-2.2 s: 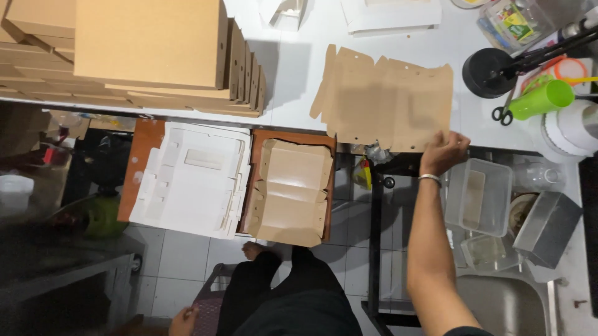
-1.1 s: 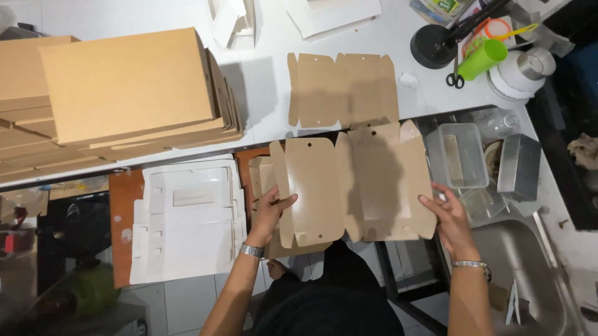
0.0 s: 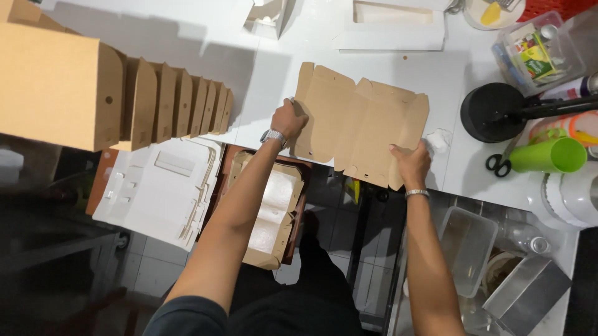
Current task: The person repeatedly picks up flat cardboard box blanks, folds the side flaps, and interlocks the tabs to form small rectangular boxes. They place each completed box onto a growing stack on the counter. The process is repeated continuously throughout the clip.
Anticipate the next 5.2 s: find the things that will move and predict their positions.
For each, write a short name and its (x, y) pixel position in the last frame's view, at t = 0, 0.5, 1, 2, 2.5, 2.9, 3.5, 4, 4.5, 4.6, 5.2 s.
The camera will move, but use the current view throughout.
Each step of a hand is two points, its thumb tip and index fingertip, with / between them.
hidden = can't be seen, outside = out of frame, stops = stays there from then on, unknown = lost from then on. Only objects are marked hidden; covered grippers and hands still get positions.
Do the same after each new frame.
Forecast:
flat brown cardboard box blanks: (360, 126) (361, 143) (347, 169) (348, 157) (349, 154) (370, 198) (318, 255) (283, 238) (275, 243) (269, 246) (268, 214)
stack of brown cardboard box blanks: (271, 210) (271, 210) (271, 210) (256, 208) (256, 207) (250, 207) (150, 263) (101, 278) (85, 280) (83, 280) (91, 295)
left hand: (307, 120)/(295, 108) (311, 149)/(302, 146) (298, 196)/(305, 174) (245, 239)/(237, 251) (242, 242)/(236, 249) (235, 238)/(228, 241) (113, 322)/(103, 285) outside/(61, 313) outside/(58, 315) outside/(55, 314) outside/(70, 334)
right hand: (391, 147)/(410, 144) (409, 147)/(418, 147) (440, 137)/(431, 125) (388, 171)/(402, 170) (387, 168)/(407, 171) (411, 212)/(428, 213) (359, 249)/(361, 249) (324, 233)/(326, 231) (318, 230)/(318, 225) (306, 225)/(306, 215) (240, 200)/(238, 198)

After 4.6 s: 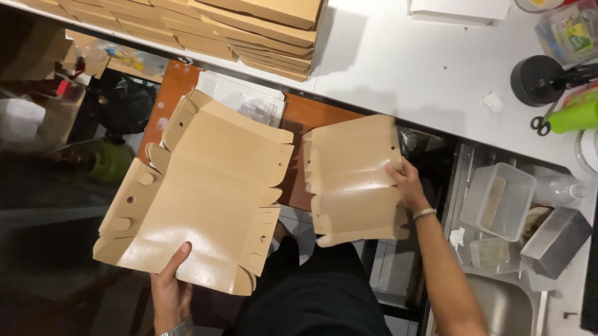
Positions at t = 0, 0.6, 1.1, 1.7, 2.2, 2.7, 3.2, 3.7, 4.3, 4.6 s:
flat brown cardboard box blanks: (355, 181) (329, 167) (335, 155) (331, 117) hidden hidden hidden hidden hidden hidden
stack of brown cardboard box blanks: (201, 191) (206, 205) (251, 199) (301, 162) (309, 165) (310, 152) (310, 155) (257, 95) stops
brown cardboard box: (271, 9) (271, 9) (271, 9) (271, 9) (271, 9) (271, 9) (271, 9) outside (252, 119) (279, 163)
left hand: (190, 244)/(169, 225) (200, 261)/(180, 248) (240, 246)/(220, 233) (305, 192)/(301, 187) (303, 199)/(296, 202) (299, 187)/(296, 208) (293, 196)/(285, 199) (258, 152)/(260, 151) (142, 167)/(130, 48) (191, 143)/(211, 112)
right hand: (386, 165)/(382, 159) (297, 156)/(294, 154) (351, 175)/(356, 168) (374, 187)/(359, 192) (407, 260)/(407, 267) (380, 218)/(379, 222) (341, 131)/(335, 138) (270, 52)/outside (270, 133)/(289, 64) (330, 179)/(317, 172)

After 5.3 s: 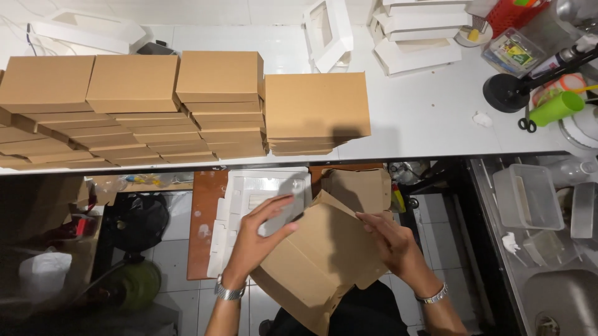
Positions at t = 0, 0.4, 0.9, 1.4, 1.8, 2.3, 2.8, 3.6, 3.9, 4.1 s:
brown cardboard box: (318, 259) (333, 251) (349, 260) (351, 257) (370, 266) (342, 242) (311, 280) (220, 289) (190, 288) (186, 280)
left hand: (296, 225)/(294, 199) (303, 197)/(308, 198) (273, 216)/(283, 217) (358, 244)/(357, 244) (373, 251)/(374, 257) (331, 277)/(336, 277) (355, 261)/(331, 255) (253, 255)/(275, 245) (236, 258)/(252, 244) (231, 263)/(235, 247)
right hand: (372, 230)/(361, 214) (377, 220)/(372, 206) (389, 225)/(392, 214) (361, 249)/(369, 250) (387, 252)/(390, 249) (378, 260)/(379, 232) (345, 266)/(339, 244) (271, 257)/(276, 257) (250, 256)/(256, 264) (247, 254)/(253, 263)

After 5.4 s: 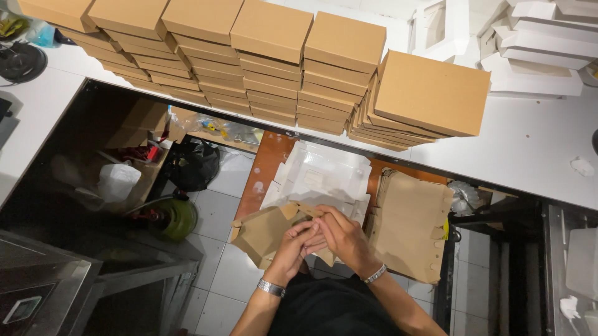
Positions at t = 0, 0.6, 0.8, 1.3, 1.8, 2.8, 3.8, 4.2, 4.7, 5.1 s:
brown cardboard box: (278, 233) (347, 222) (347, 238) (382, 228) (376, 221) (368, 234) (381, 233) (418, 233) (403, 228) (404, 230)
left hand: (318, 224)/(321, 223) (296, 209)/(299, 208) (306, 205)/(315, 203) (396, 229)/(390, 227) (355, 213)/(352, 215) (367, 230)/(364, 231) (323, 242)/(323, 236) (348, 210)/(362, 215) (368, 220)/(367, 226) (364, 215)/(364, 218)
right hand: (315, 218)/(321, 223) (364, 258)/(367, 207) (383, 237)/(394, 211) (406, 225)/(408, 224) (389, 231)/(391, 211) (395, 215)/(389, 222) (431, 235)/(417, 237) (453, 272)/(448, 269) (424, 273)/(410, 278) (438, 241)/(439, 241)

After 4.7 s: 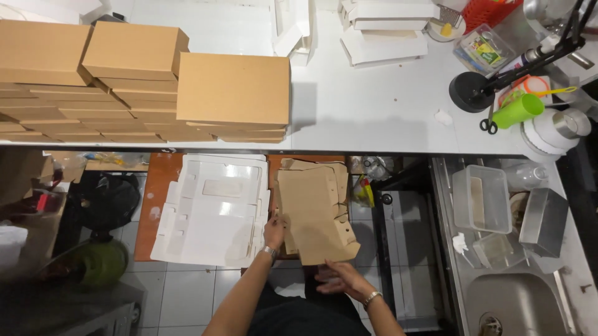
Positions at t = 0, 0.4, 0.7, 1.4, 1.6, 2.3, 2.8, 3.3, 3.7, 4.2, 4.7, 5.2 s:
brown cardboard box: (313, 215) (314, 216) (310, 213) (317, 205) (316, 203) (317, 202) (317, 200) (316, 197) (315, 210) (299, 214) stops
brown cardboard box: (234, 89) (234, 89) (234, 89) (234, 89) (234, 89) (234, 89) (234, 89) (234, 89) (234, 89) (223, 89) (183, 220) (198, 246)
left hand: (281, 215)/(284, 220) (279, 211)/(280, 213) (281, 210)/(283, 213) (296, 241)/(299, 222) (297, 239)/(299, 220) (296, 242)/(289, 218) (282, 229)/(283, 207) (301, 241)/(304, 213) (307, 253)/(295, 224) (248, 245)/(242, 233) (182, 261)/(133, 196) (131, 248)/(150, 222)
right hand: (325, 257)/(320, 263) (344, 219)/(350, 217) (340, 215)/(341, 212) (333, 216)/(330, 204) (333, 212)/(331, 209) (340, 215)/(335, 215) (332, 216)/(333, 199) (320, 246)/(325, 214) (317, 203)/(312, 196) (235, 126)/(210, 54) (204, 255)/(177, 200) (246, 212)/(239, 205)

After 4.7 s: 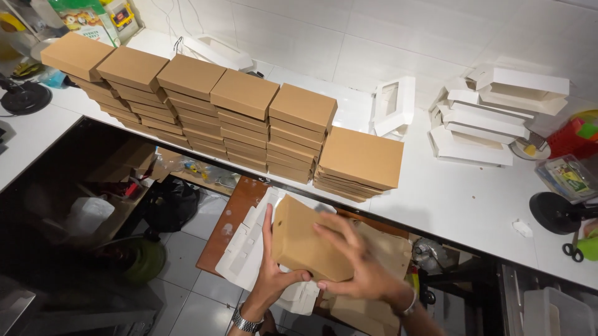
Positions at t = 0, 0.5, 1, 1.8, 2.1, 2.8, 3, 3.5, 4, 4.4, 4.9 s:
brown cardboard box: (313, 241) (290, 270) (273, 271) (295, 253) (266, 235) (268, 270) (276, 258) (262, 224) (238, 261) (233, 259) (261, 235)
left hand: (310, 274)/(270, 208) (240, 252)/(253, 235) (266, 238)/(269, 219) (270, 234)/(271, 232) (250, 227)/(256, 230) (248, 234)/(249, 236) (288, 248)/(287, 249) (234, 232)/(236, 246) (238, 266)/(258, 257) (248, 259)/(259, 250) (262, 240)/(266, 239)
right hand: (318, 278)/(320, 222) (341, 254)/(329, 246) (319, 245)/(311, 233) (278, 237)/(277, 239) (288, 233)/(284, 235) (308, 241)/(308, 236) (292, 245)/(292, 244) (269, 267)/(303, 231) (273, 266)/(279, 233) (283, 261)/(291, 243) (291, 270)/(299, 245)

